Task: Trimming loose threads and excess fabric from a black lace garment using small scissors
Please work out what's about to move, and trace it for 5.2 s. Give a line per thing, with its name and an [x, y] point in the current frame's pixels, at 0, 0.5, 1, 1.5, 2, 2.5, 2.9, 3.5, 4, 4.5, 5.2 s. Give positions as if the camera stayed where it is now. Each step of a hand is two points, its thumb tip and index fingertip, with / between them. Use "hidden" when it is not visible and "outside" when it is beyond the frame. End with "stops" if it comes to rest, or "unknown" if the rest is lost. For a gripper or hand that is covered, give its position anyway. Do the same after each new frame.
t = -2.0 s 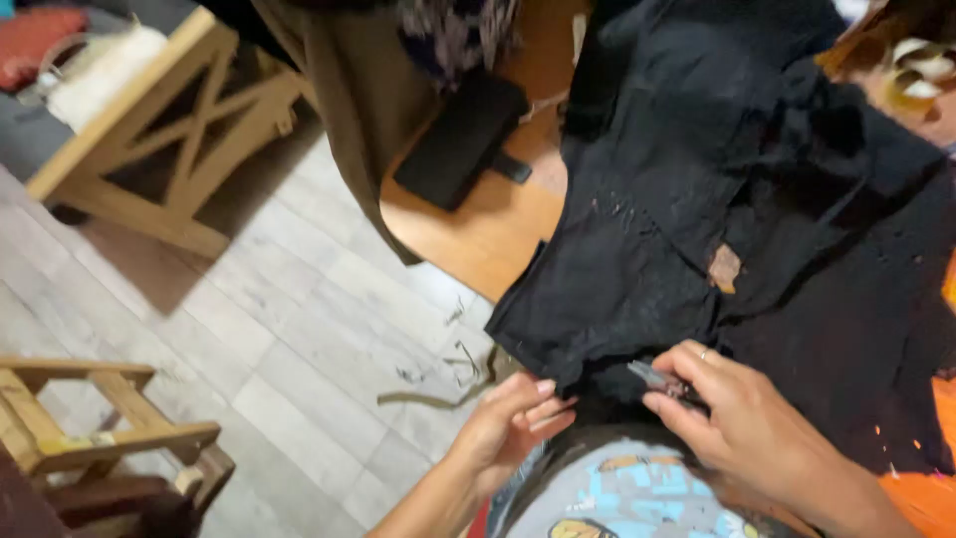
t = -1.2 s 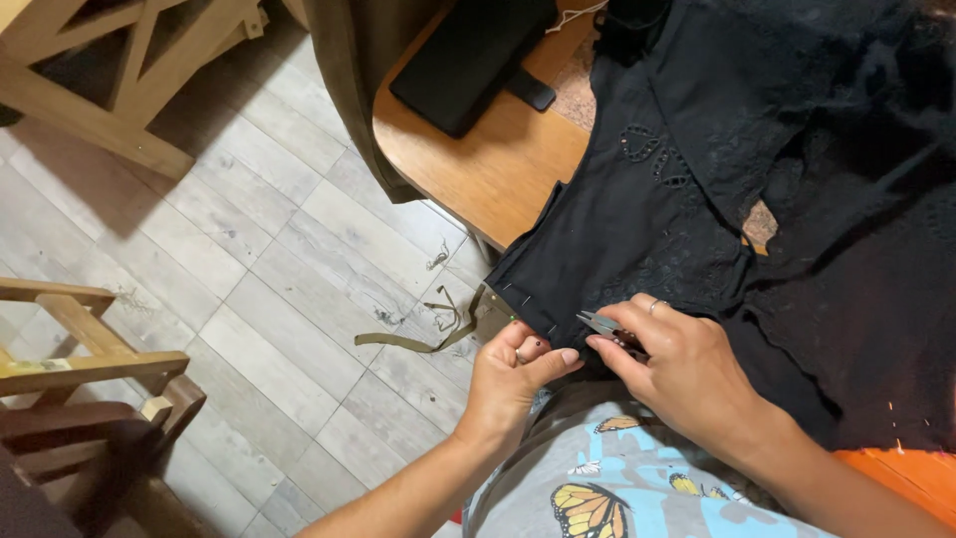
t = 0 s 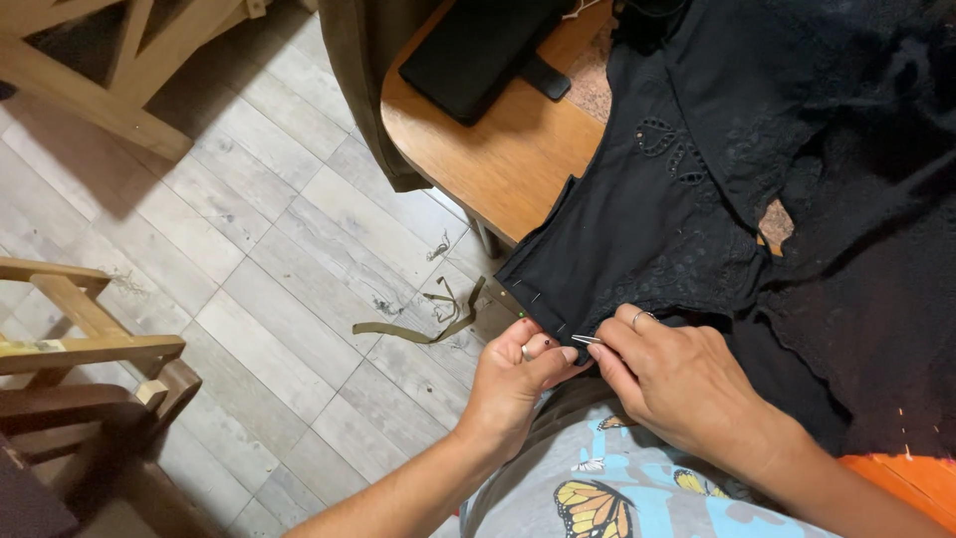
small metal thread snips: [595, 344] [602, 339] [609, 336] [599, 337] [596, 349] [597, 347] [595, 347] [609, 327] [606, 342] [602, 338] [605, 328]
left hand: [576, 353]/[557, 335] [581, 360]/[572, 337] [585, 349]/[577, 357] [577, 344]/[586, 359] [587, 357]/[581, 372] [587, 356]/[580, 373] [588, 355]/[584, 371] [590, 357]/[569, 369] [586, 351]/[568, 363] [586, 352]/[567, 366] [589, 349]/[583, 343]
right hand: [595, 353]/[615, 354] [605, 353]/[618, 350] [607, 343]/[598, 335] [596, 344]/[592, 338] [596, 356]/[603, 354] [597, 357]/[604, 353] [598, 358]/[606, 356] [611, 338]/[612, 332] [607, 348]/[617, 350] [603, 348]/[616, 350] [609, 338]/[609, 336]

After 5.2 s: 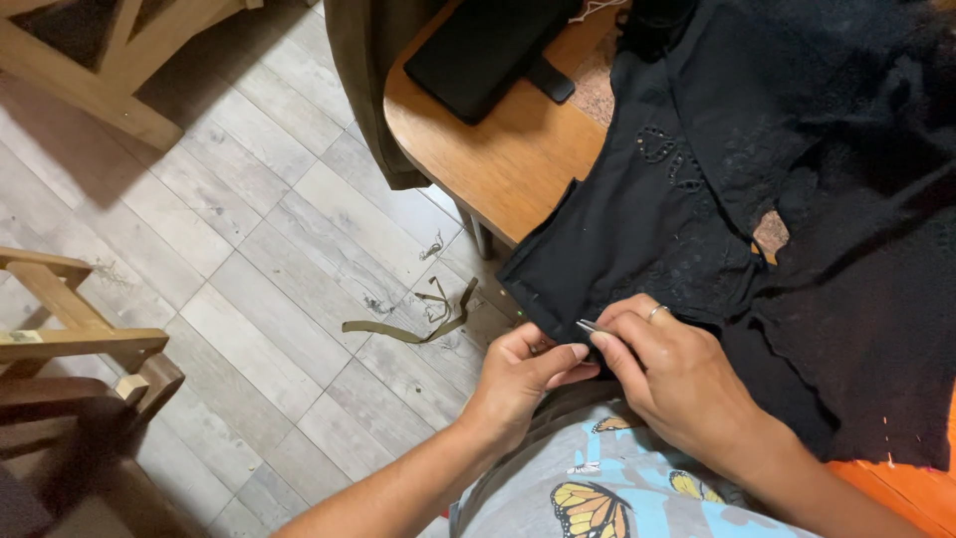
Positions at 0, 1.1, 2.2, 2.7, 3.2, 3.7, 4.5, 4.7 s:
small metal thread snips: [600, 330] [607, 333] [607, 327] [625, 323] stops
left hand: [583, 350]/[577, 345] [585, 342]/[564, 350] [590, 339]/[570, 340] [601, 329]/[590, 344] [601, 331]/[600, 325] stops
right hand: [604, 340]/[604, 338] [606, 343]/[617, 339] [607, 338]/[612, 334] [622, 332]/[626, 333] stops

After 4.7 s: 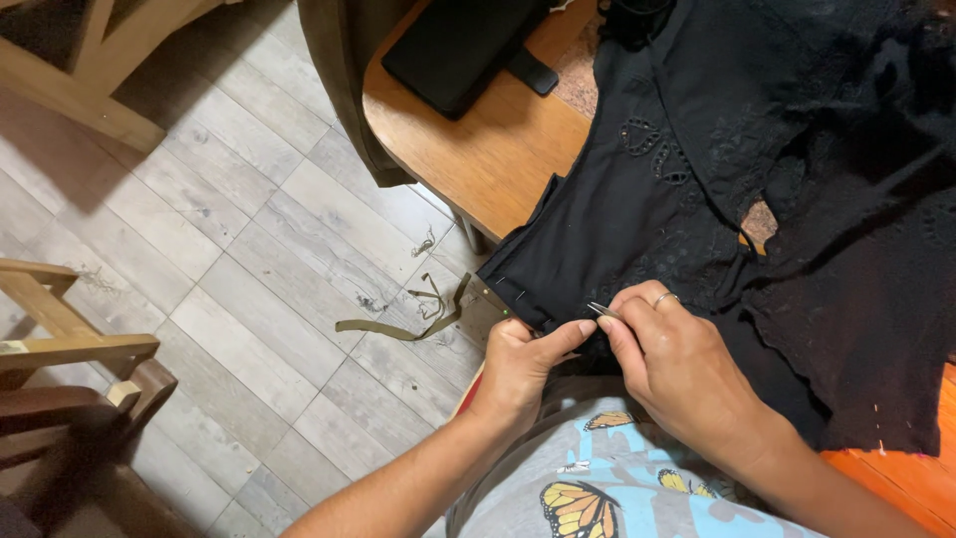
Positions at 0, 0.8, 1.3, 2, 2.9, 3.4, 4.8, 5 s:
small metal thread snips: [609, 314] [609, 322] [609, 325] [609, 323] [620, 305] [660, 307] [633, 325] [634, 325]
left hand: [592, 324]/[588, 325] [593, 329]/[582, 336] [592, 329]/[584, 327] [591, 329]/[571, 341] [594, 330]/[590, 318] [599, 325]/[595, 307] [597, 321]/[590, 300] [600, 320]/[592, 296]
right hand: [610, 324]/[613, 323] [608, 335]/[611, 328] [606, 337]/[610, 324] [604, 337]/[610, 323] [612, 315]/[615, 311] [650, 311]/[644, 311] [619, 327]/[618, 318] [621, 329]/[620, 319]

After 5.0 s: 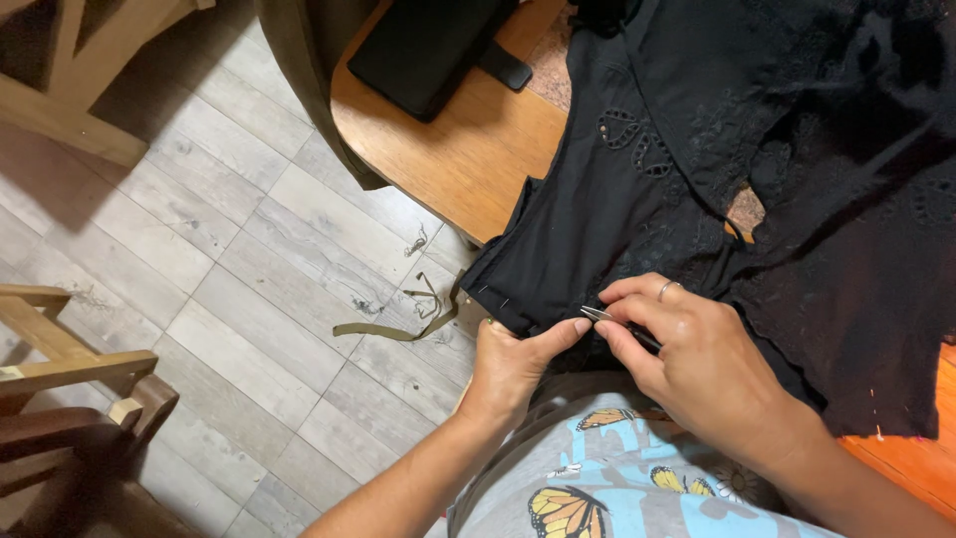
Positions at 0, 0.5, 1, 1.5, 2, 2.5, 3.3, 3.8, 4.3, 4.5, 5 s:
small metal thread snips: [620, 324] [616, 323] [613, 326] [633, 315] [633, 329] [626, 331] [620, 327] [670, 303] [640, 325] stops
left hand: [585, 321]/[576, 297] [584, 322]/[572, 306] [565, 302]/[562, 284] [565, 305]/[563, 305] [587, 323]/[572, 286] [586, 321]/[568, 288] [586, 318]/[572, 284] [585, 318]/[568, 276] [586, 320]/[572, 284] [584, 321]/[575, 289] [585, 323]/[578, 291]
right hand: [607, 329]/[605, 319] [603, 327]/[602, 319] [599, 331]/[599, 321] [615, 318]/[617, 314] [617, 329]/[622, 331] [612, 330]/[617, 331] [609, 329]/[619, 328] [653, 307]/[660, 324] [623, 325]/[641, 341] stops

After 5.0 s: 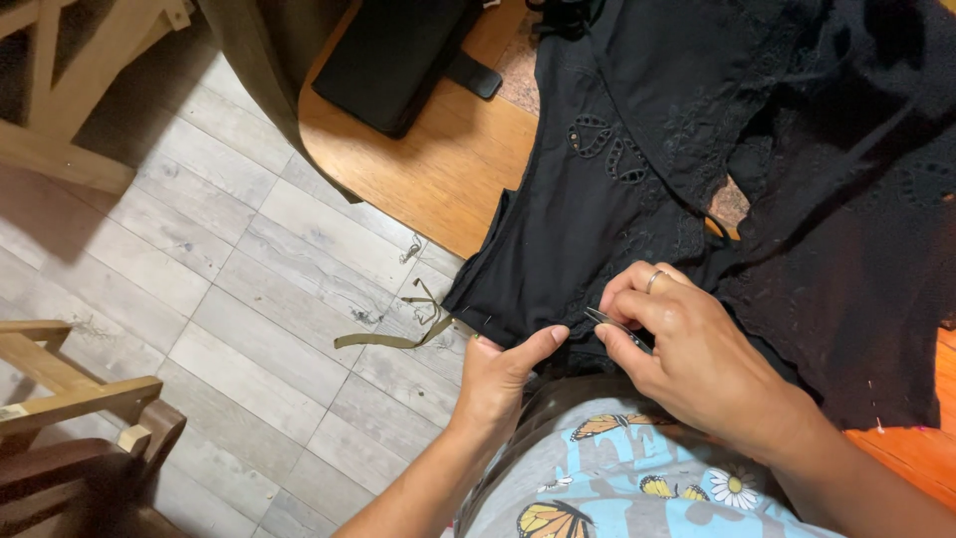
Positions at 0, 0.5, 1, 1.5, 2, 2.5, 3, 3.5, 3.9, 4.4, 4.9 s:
small metal thread snips: [620, 327] [642, 327] [767, 316] [757, 300] [764, 309] [805, 330] [815, 376] [734, 386] [720, 392] [704, 398] [695, 403]
black lace garment: [726, 169] [726, 167] [738, 168] [762, 166] [771, 168] [798, 184] [811, 200] [786, 197] [783, 197] [776, 198] [776, 200]
left hand: [566, 328]/[560, 295] [560, 417]/[518, 427] [509, 267]/[488, 248] [538, 257]/[516, 239] [523, 230]/[526, 227] [564, 302]/[539, 303] [604, 368]/[570, 373] [644, 404]/[644, 375] [641, 405]/[637, 383] [637, 409]/[619, 390] [642, 406]/[619, 395]
right hand: [603, 330]/[624, 341] [619, 327]/[642, 341] [739, 289]/[731, 291] [733, 299]/[717, 311] [748, 311]/[738, 325] [792, 332]/[783, 352] [790, 379]/[778, 370] [706, 387]/[704, 392] [696, 390]/[703, 402] [679, 399]/[696, 410] [670, 404]/[694, 415]

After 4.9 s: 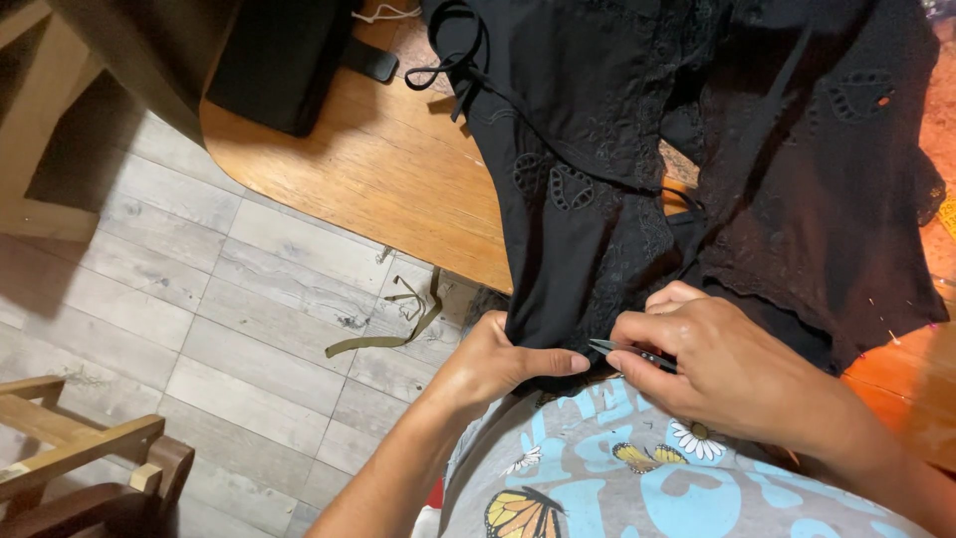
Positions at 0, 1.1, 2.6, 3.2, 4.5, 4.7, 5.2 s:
small metal thread snips: [635, 356] [628, 354] [624, 352] [659, 333] [644, 346] stops
left hand: [586, 367]/[563, 360] [571, 345]/[566, 338] [570, 344]/[568, 339] [592, 353]/[574, 343] [589, 347]/[575, 341] [588, 347]/[574, 341] [584, 338]/[580, 333]
right hand: [610, 360]/[636, 368] [605, 363]/[622, 366] [600, 357]/[617, 361] [632, 336]/[647, 342] [618, 349]/[637, 355] [618, 348]/[637, 354] [612, 350]/[625, 352]

